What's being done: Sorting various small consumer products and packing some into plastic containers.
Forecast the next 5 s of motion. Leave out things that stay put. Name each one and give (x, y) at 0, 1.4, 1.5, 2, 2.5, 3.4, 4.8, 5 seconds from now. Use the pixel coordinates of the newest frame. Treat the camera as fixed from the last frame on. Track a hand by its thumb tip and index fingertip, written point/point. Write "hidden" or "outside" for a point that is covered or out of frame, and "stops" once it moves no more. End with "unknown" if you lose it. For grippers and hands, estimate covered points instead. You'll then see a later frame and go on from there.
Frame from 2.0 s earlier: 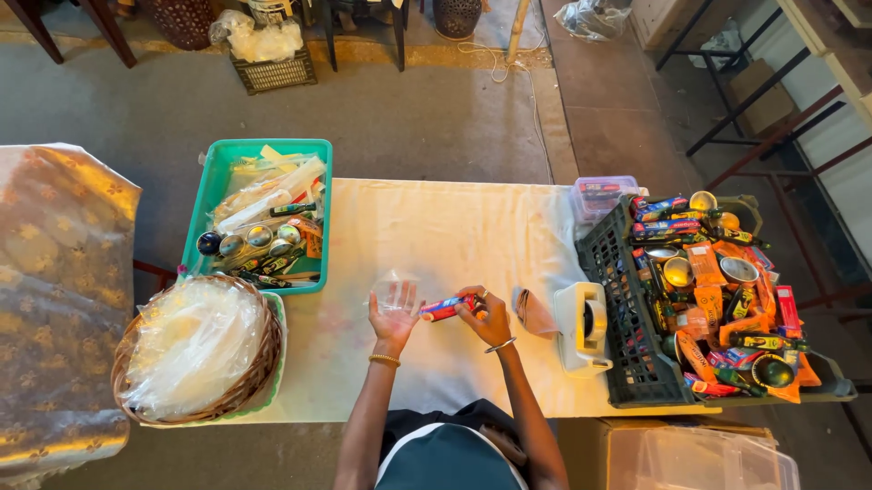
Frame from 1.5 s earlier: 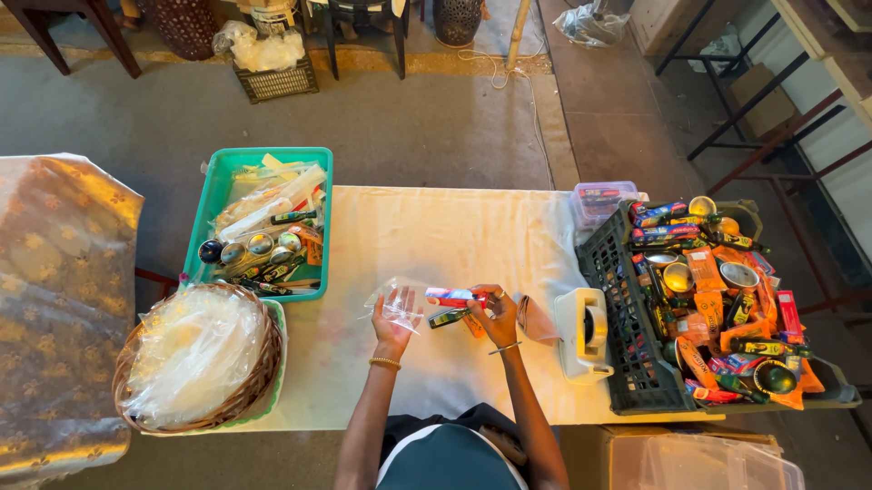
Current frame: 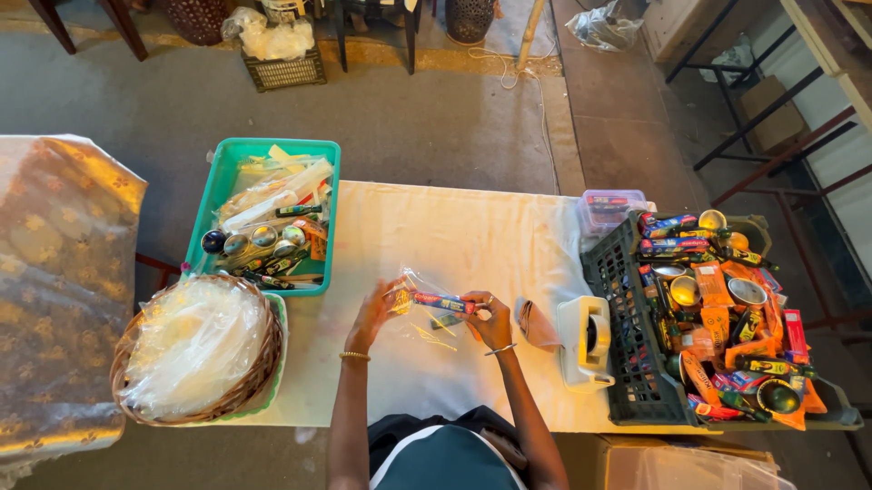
clear plastic bag: (428, 308) (437, 322) (439, 322) (439, 319) (424, 305) (419, 297) (426, 293) (431, 294)
red and blue toothpaste tube: (443, 302) (434, 303) (436, 303) (435, 301) (412, 287) (408, 290) (413, 281) (413, 281)
small dark green bottle: (447, 321) (447, 321) (447, 321) (447, 321) (450, 318) (483, 278) (419, 294) (420, 294)
left hand: (381, 278)/(405, 277) (426, 302)/(427, 305) (429, 303)/(429, 304) (432, 301)/(427, 293) (403, 288)/(404, 286) (405, 293)/(402, 291) (413, 301)/(409, 292) (412, 300)/(411, 293)
right hand: (456, 313)/(463, 298) (459, 314)/(468, 296) (457, 316)/(469, 298) (456, 312)/(469, 296) (468, 318)/(470, 301) (503, 285)/(509, 280) (484, 318)/(495, 310) (477, 333)/(489, 317)

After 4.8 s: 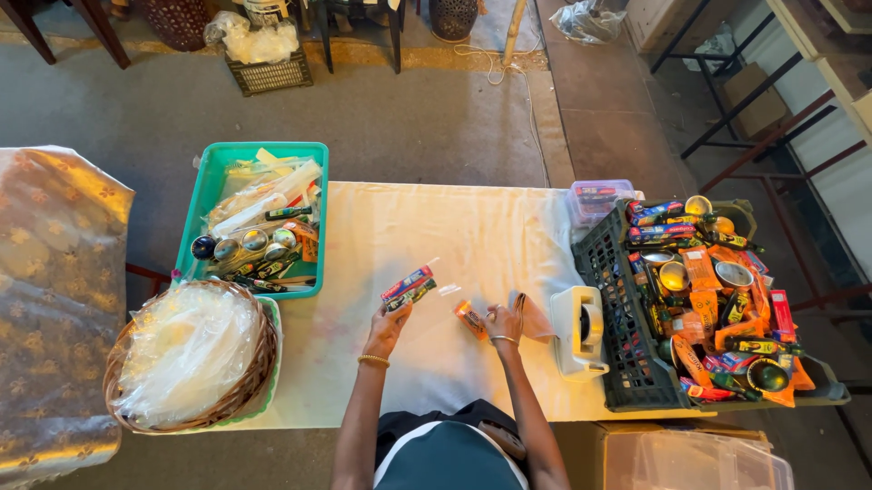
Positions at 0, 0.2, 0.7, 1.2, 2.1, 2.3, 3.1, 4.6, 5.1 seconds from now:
clear plastic bag: (420, 294) (424, 295) (421, 295) (425, 304) (434, 308) (435, 311) (434, 318) (450, 329) (449, 325)
red and blue toothpaste tube: (406, 283) (407, 283) (407, 283) (410, 289) (427, 291) (431, 294) (435, 299) (468, 323) (466, 320)
small dark green bottle: (413, 295) (413, 295) (413, 294) (416, 301) (428, 302) (424, 306) (435, 311) (459, 323) (450, 325)
orange packet: (470, 318) (468, 317) (463, 323) (484, 290) (448, 312) (445, 315) (434, 326) (438, 332) (430, 327)
left hand: (407, 302)/(402, 295) (406, 302)/(404, 296) (405, 302)/(407, 296) (409, 307)/(409, 300) (417, 309)/(420, 304) (419, 313)/(420, 304) (417, 310)/(424, 311) (427, 337)/(422, 302) (427, 323)/(431, 316)
right hand: (479, 317)/(489, 308) (473, 332)/(484, 316) (467, 335)/(476, 322) (495, 292)/(496, 290) (469, 299)/(467, 294) (466, 314)/(464, 304) (453, 327)/(453, 329) (448, 335)/(449, 323) (454, 328)/(457, 303)

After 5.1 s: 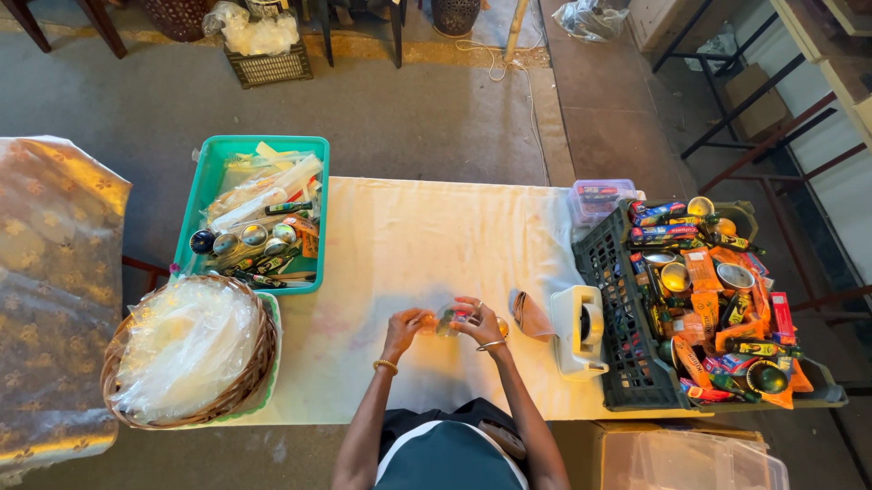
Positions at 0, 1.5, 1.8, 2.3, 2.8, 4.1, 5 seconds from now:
clear plastic bag: (447, 321) (436, 317) (436, 316) (435, 317) (433, 322) (432, 307) (432, 307)
red and blue toothpaste tube: (465, 316) (452, 318) (452, 318) (448, 313) (448, 320) (447, 308) (447, 308)
small dark green bottle: (448, 321) (440, 320) (440, 319) (438, 320) (437, 320) (436, 307) (436, 307)
orange packet: (428, 323) (422, 319) (422, 319) (421, 320) (421, 321) (420, 307) (420, 307)
left hand: (425, 319)/(429, 311) (407, 305)/(413, 304) (402, 305)/(414, 303) (413, 308)/(411, 302) (410, 306)/(409, 305) (411, 327)/(414, 326) (396, 360)/(405, 334)
right hand: (452, 324)/(456, 299) (468, 305)/(464, 304) (468, 308)/(464, 305) (455, 312)/(467, 303) (453, 323)/(460, 318) (454, 339)/(450, 332) (468, 388)/(466, 377)

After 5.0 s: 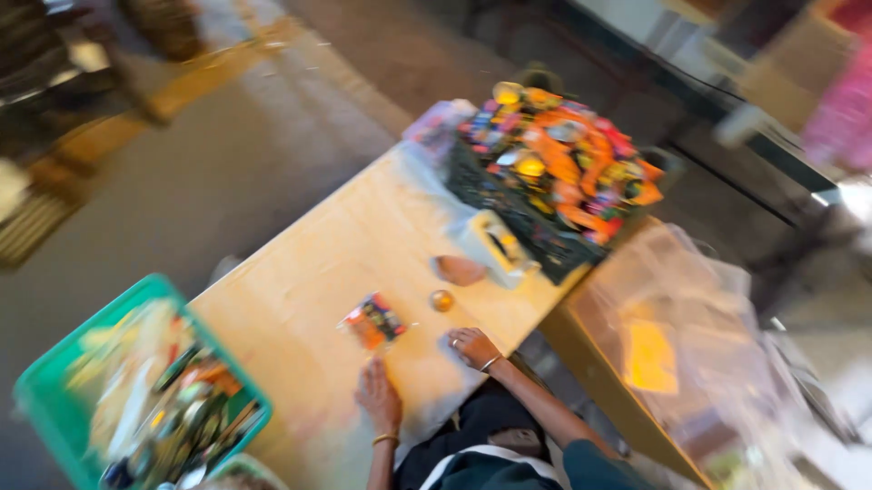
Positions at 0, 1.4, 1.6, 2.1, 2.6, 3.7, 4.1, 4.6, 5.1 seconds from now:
clear plastic bag: (375, 323) (375, 323) (375, 323) (375, 323) (375, 323) (397, 304) (414, 277) (387, 312) (383, 335)
red and blue toothpaste tube: (388, 314) (388, 314) (388, 314) (388, 314) (388, 314) (393, 287) (417, 256) (379, 297) (373, 321)
small dark green bottle: (379, 321) (379, 321) (379, 321) (379, 321) (379, 321) (394, 299) (415, 267) (382, 308) (381, 331)
orange packet: (364, 329) (364, 329) (364, 329) (364, 329) (364, 329) (398, 319) (412, 285) (390, 322) (391, 342)
clear hinged plastic box: hidden (717, 259) (514, 232) (377, 327) (372, 328) (351, 353) (357, 354) (392, 333) (392, 333)
left hand: (387, 381)/(377, 355) (393, 361)/(367, 347) (429, 318)/(393, 295) (372, 337)/(367, 321) (344, 348)/(361, 324) (356, 360)/(356, 358) (349, 381)/(327, 389) (363, 365)/(351, 362) (368, 357)/(355, 343)
right hand: (458, 351)/(451, 345) (501, 264)/(526, 221) (452, 294)/(468, 250) (428, 309)/(419, 306) (410, 341)/(407, 341) (416, 299)/(414, 308) (426, 272)/(426, 275) (409, 296)/(408, 298) (409, 316)/(407, 319)

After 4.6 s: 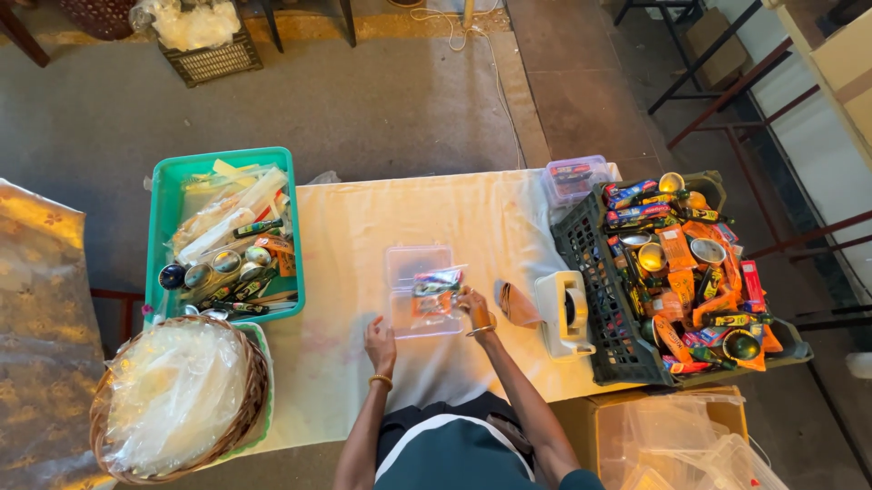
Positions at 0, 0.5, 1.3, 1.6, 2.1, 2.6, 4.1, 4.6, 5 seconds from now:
clear plastic bag: (437, 294) (422, 310) (424, 315) stops
red and blue toothpaste tube: (437, 278) (420, 294) hidden hidden (425, 303) stops
small dark green bottle: (435, 289) (422, 306) (424, 309) (424, 311) (428, 314) stops
orange packet: (435, 304) (425, 321) (423, 328) (423, 327) (427, 329) (426, 329) (424, 331) (425, 332) (416, 334)
small round metal tin: (489, 321) (489, 321) (489, 321) (489, 321) (489, 321) (489, 321) (459, 327) stops
left hand: (388, 324)/(380, 314) (398, 319)/(396, 301) (402, 325)/(419, 304) (401, 326)/(414, 306) (413, 330)/(415, 304) (405, 322)/(412, 296) (445, 339)/(443, 323) (446, 341)/(445, 319) (450, 343)/(455, 317)
right hand: (461, 295)/(459, 295) (449, 311)/(445, 312) (441, 320)/(430, 298) (441, 331)/(432, 300) (452, 336)/(438, 303) (444, 318)/(438, 302) (454, 330)/(452, 313) (455, 331)/(454, 319) (459, 317)/(471, 299)

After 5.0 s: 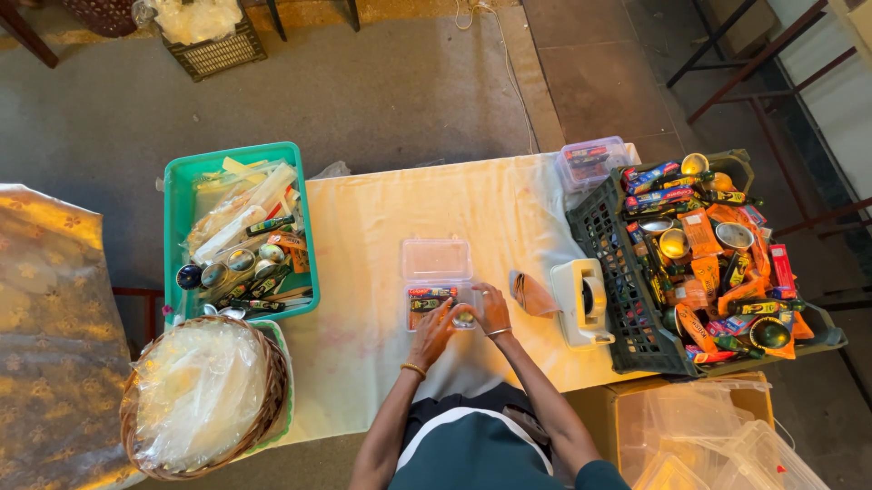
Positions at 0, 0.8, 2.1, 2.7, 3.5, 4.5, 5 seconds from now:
clear plastic bag: (432, 306) (428, 310) (425, 297) (424, 300) (427, 285) (578, 132) (584, 128)
red and blue toothpaste tube: (432, 293) (432, 293) (424, 285) (421, 288) (418, 278) (579, 123) (583, 120)
small dark green bottle: (429, 305) (429, 305) (425, 294) (424, 297) (427, 285) (580, 132) (583, 129)
orange packet: (420, 321) (422, 322) (426, 308) (426, 312) (437, 293) hidden hidden
small round metal tin: (463, 317) hidden (455, 301) (453, 304) (454, 274) hidden hidden
clear hinged plastic box: (440, 305) (436, 307) (432, 294) (431, 298) (432, 284) (584, 132) (591, 127)
left hand: (454, 329)/(458, 303) (457, 333)/(472, 312) (410, 307)/(393, 293) (411, 307)/(394, 302) (428, 311)/(417, 313) stops
right hand: (463, 303)/(474, 285) (463, 275)/(467, 268) (463, 302)/(470, 292) (468, 301)/(468, 319) (439, 301)/(450, 302) (549, 125)/(552, 135) (524, 142)/(521, 145)

